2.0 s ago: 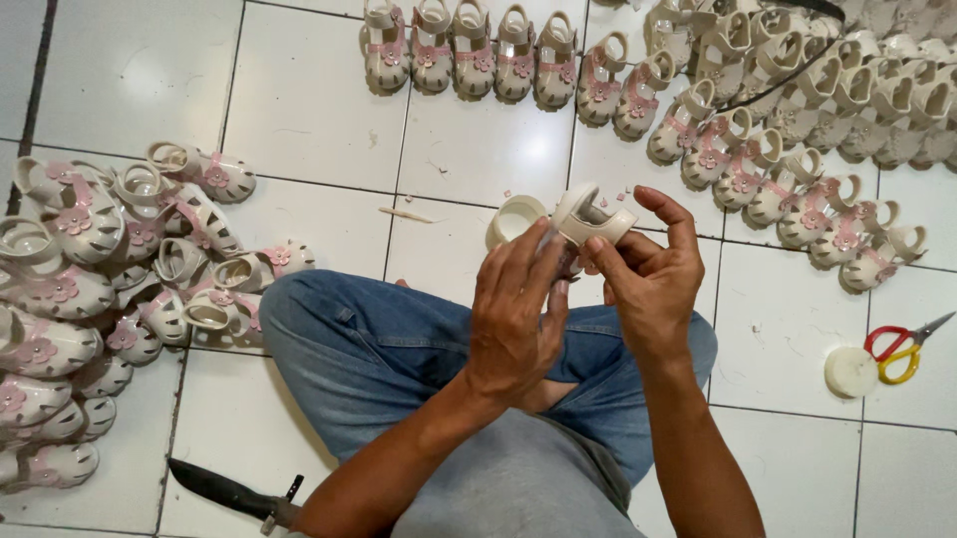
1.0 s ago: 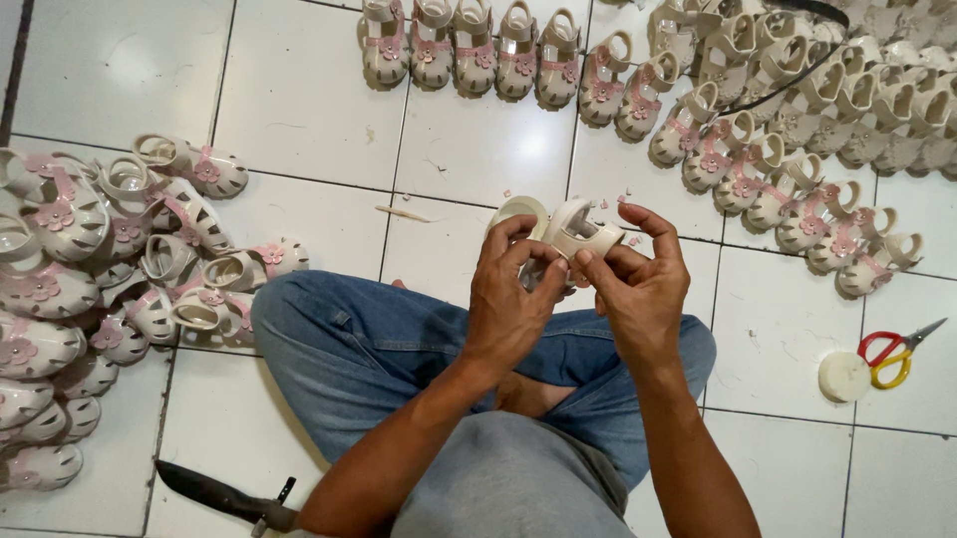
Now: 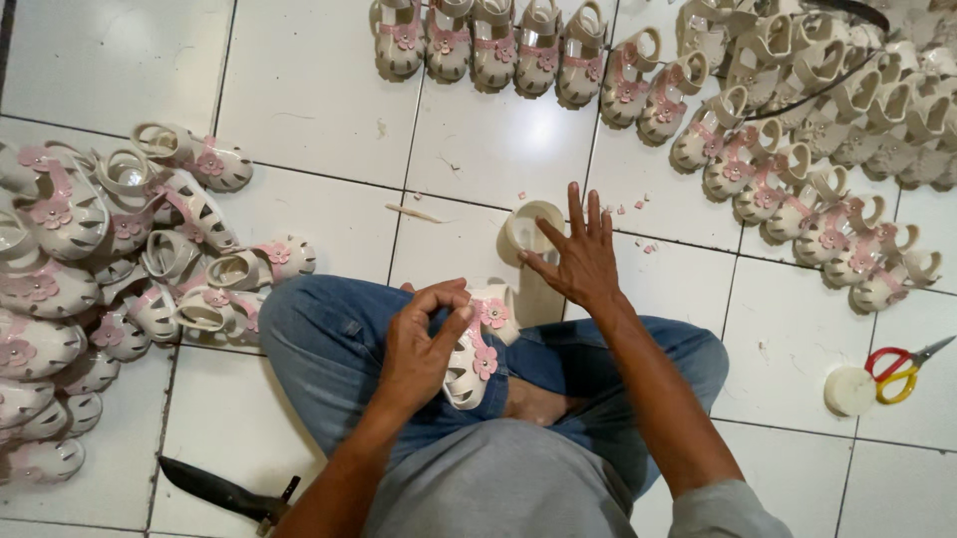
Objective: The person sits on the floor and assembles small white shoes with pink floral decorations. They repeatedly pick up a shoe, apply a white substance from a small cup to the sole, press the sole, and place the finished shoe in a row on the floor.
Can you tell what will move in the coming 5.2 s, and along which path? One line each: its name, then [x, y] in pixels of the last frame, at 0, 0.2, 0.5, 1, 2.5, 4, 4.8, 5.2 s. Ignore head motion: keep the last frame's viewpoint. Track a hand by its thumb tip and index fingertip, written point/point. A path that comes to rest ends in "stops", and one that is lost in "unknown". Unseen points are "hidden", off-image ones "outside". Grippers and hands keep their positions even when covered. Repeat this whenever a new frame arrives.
small white shoe with pink flowers: [478, 347] [465, 336] [473, 328] [498, 369] [506, 405] [511, 397] [523, 311] [510, 283]
left hand: [469, 310]/[467, 311] [456, 301]/[453, 304] [472, 290]/[466, 291] [521, 323]/[514, 326] [544, 355]/[539, 361] [535, 347]/[533, 354] [524, 376]/[488, 252] [528, 325]/[486, 242]
right hand: [515, 251]/[535, 212] [508, 249]/[529, 223] [532, 262]/[551, 251] [575, 334]/[546, 315] [575, 365]/[551, 364] [593, 348]/[561, 347] [567, 317]/[602, 242] [566, 274]/[578, 223]

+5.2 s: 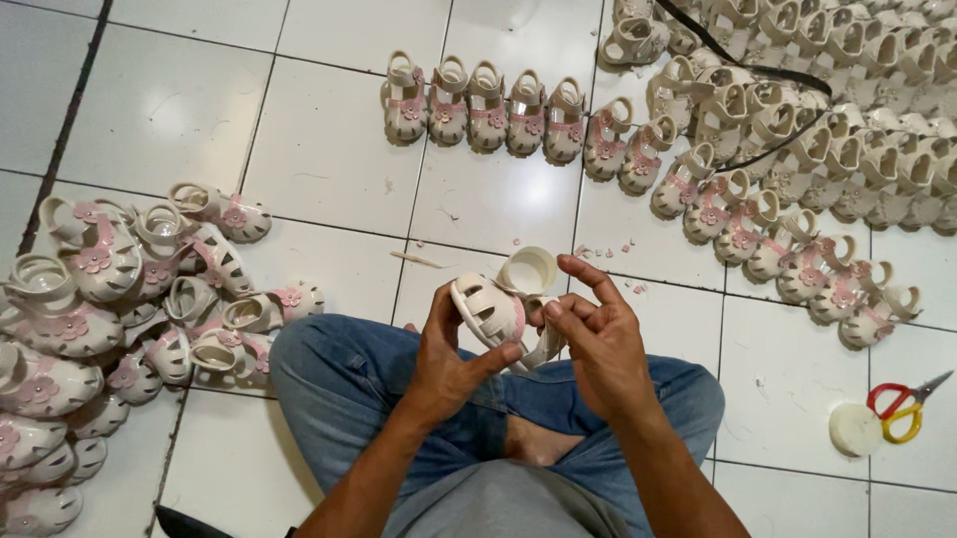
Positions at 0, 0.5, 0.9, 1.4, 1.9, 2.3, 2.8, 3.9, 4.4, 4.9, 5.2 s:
small white shoe with pink flowers: [502, 317] [490, 326] [456, 316] [430, 301] [433, 291] [442, 297] [445, 304] [451, 313] [442, 310] stops
left hand: [519, 354]/[480, 280] [504, 348]/[480, 294] [447, 317]/[439, 290] [411, 288]/[417, 294] [417, 278]/[420, 285] [428, 285]/[424, 288] [436, 295]/[425, 288] [447, 308]/[432, 296] [428, 301]/[427, 299] [417, 299]/[423, 297] [421, 296]/[425, 297]
right hand: [552, 307]/[562, 262] [533, 307]/[549, 269] [562, 297]/[573, 270] [507, 296]/[528, 278] [524, 313]/[538, 303] [507, 377]/[490, 343] [497, 366]/[480, 332] [487, 368]/[484, 342] [523, 325]/[533, 300] [524, 310]/[533, 302] [520, 322]/[532, 307]

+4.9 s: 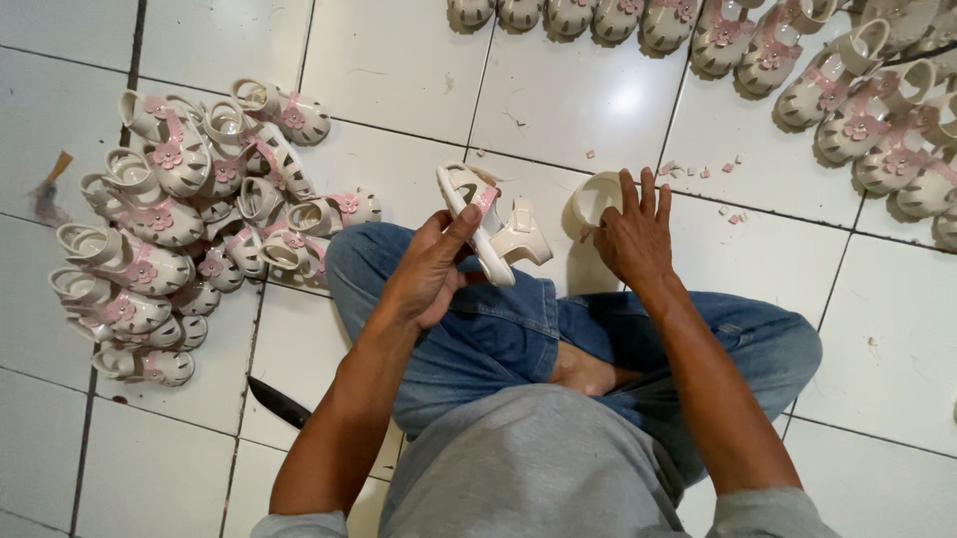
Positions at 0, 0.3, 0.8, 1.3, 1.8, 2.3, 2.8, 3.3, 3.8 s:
small white shoe with pink flowers: [490, 223] [494, 219] [515, 225] [536, 224] [539, 230] [544, 234] [543, 248] [531, 289] [569, 287]
left hand: [468, 211]/[480, 210] [473, 208]/[482, 210] [492, 205]/[514, 209] [520, 204]/[526, 210] [530, 214]/[527, 215] [536, 226]/[530, 217] [541, 262]/[519, 213] [509, 242]/[544, 233] [575, 245]/[554, 222]
right hand: [594, 232]/[605, 223] [587, 245]/[603, 228] [569, 299]/[555, 256] [567, 285]/[560, 242] [570, 292]/[565, 252] [568, 303]/[566, 269] [591, 275]/[639, 221] [573, 281]/[595, 192] [614, 262]/[640, 174]

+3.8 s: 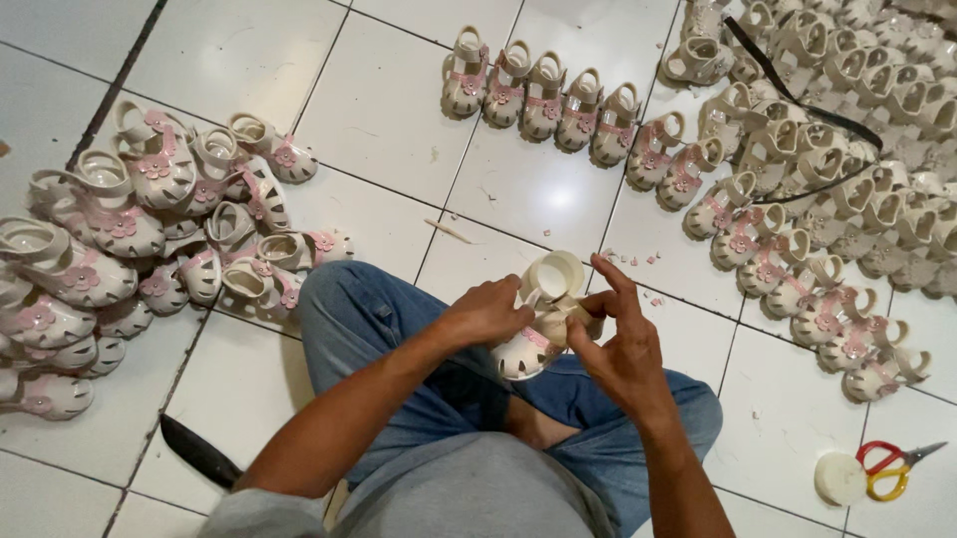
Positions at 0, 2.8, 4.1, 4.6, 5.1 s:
small white shoe with pink flowers: [531, 341] [430, 64] stops
small white shoe with pink flowers: [275, 148] [329, 124] [544, 281] [556, 274] [560, 269]
left hand: [532, 309]/[513, 287] [329, 118]/[320, 98] [533, 261]/[528, 237] [551, 288]/[545, 255] [560, 287]/[550, 277]
right hand: [572, 322]/[598, 254] [598, 256]/[666, 227] [580, 283]/[621, 228] [586, 276]/[610, 231] [581, 279]/[613, 237]

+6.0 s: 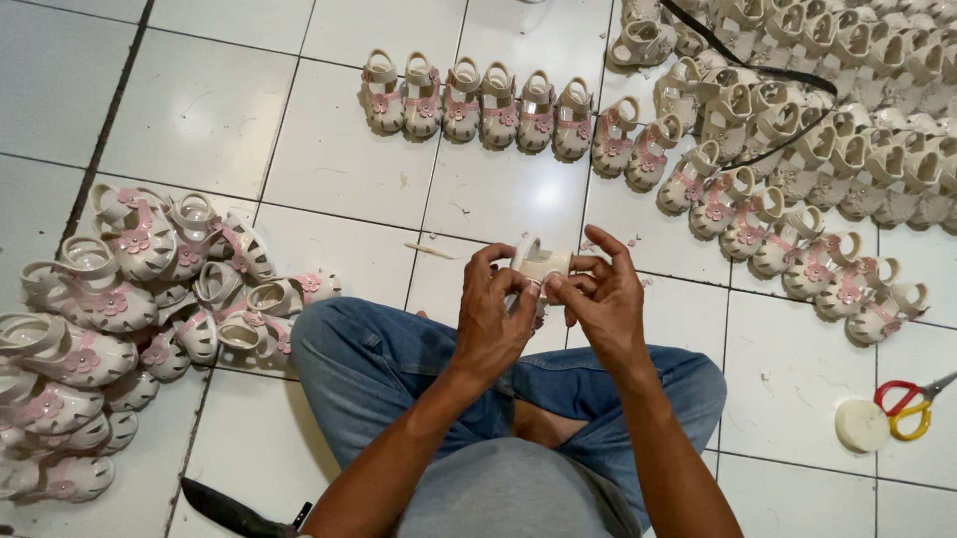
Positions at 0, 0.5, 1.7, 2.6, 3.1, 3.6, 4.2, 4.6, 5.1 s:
small white shoe with pink flowers: [535, 275] [502, 354] [494, 382] [490, 398] [488, 396] [487, 394] [492, 385] [497, 387] [494, 371]
left hand: [537, 290]/[526, 290] [499, 316]/[501, 319] [518, 335]/[508, 350] [514, 346]/[517, 358] [514, 342]/[517, 354] [506, 341]/[505, 352] [504, 333]/[505, 338] [507, 335]/[515, 338] [492, 323]/[502, 328]
right hand: [556, 279]/[589, 229] [554, 292]/[566, 261] [564, 353]/[536, 332] [568, 373]/[536, 356] [561, 359]/[522, 350] [545, 370]/[516, 353] [552, 354]/[522, 346] [548, 352]/[524, 328] [558, 350]/[574, 304]

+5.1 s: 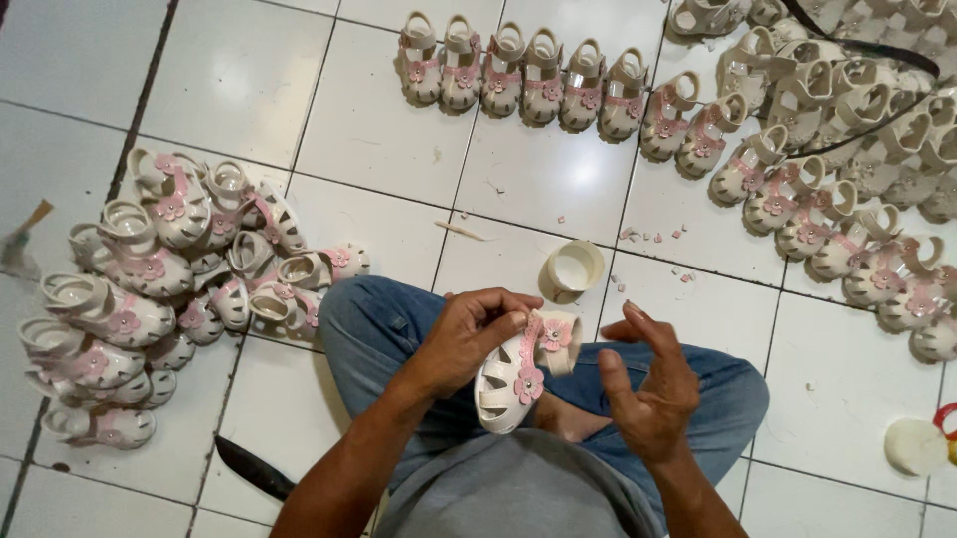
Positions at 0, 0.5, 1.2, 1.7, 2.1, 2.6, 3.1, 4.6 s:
small white shoe with pink flowers: [523, 368] [546, 320] [531, 359] [498, 276] [470, 271] [493, 259] [504, 245] [495, 258]
left hand: [525, 317]/[535, 322] [528, 307]/[537, 268] [485, 277]/[548, 300] [489, 298]/[478, 246] [432, 250]/[471, 252] [465, 235]/[480, 239] [490, 227]/[485, 234] [492, 244]/[479, 243]
right hand: [593, 352]/[615, 306] [568, 322]/[615, 253] [577, 325]/[588, 259] [589, 296]/[605, 263] [547, 286]/[570, 256] [563, 295]/[580, 289] [569, 346]/[566, 313] [526, 317]/[525, 288]

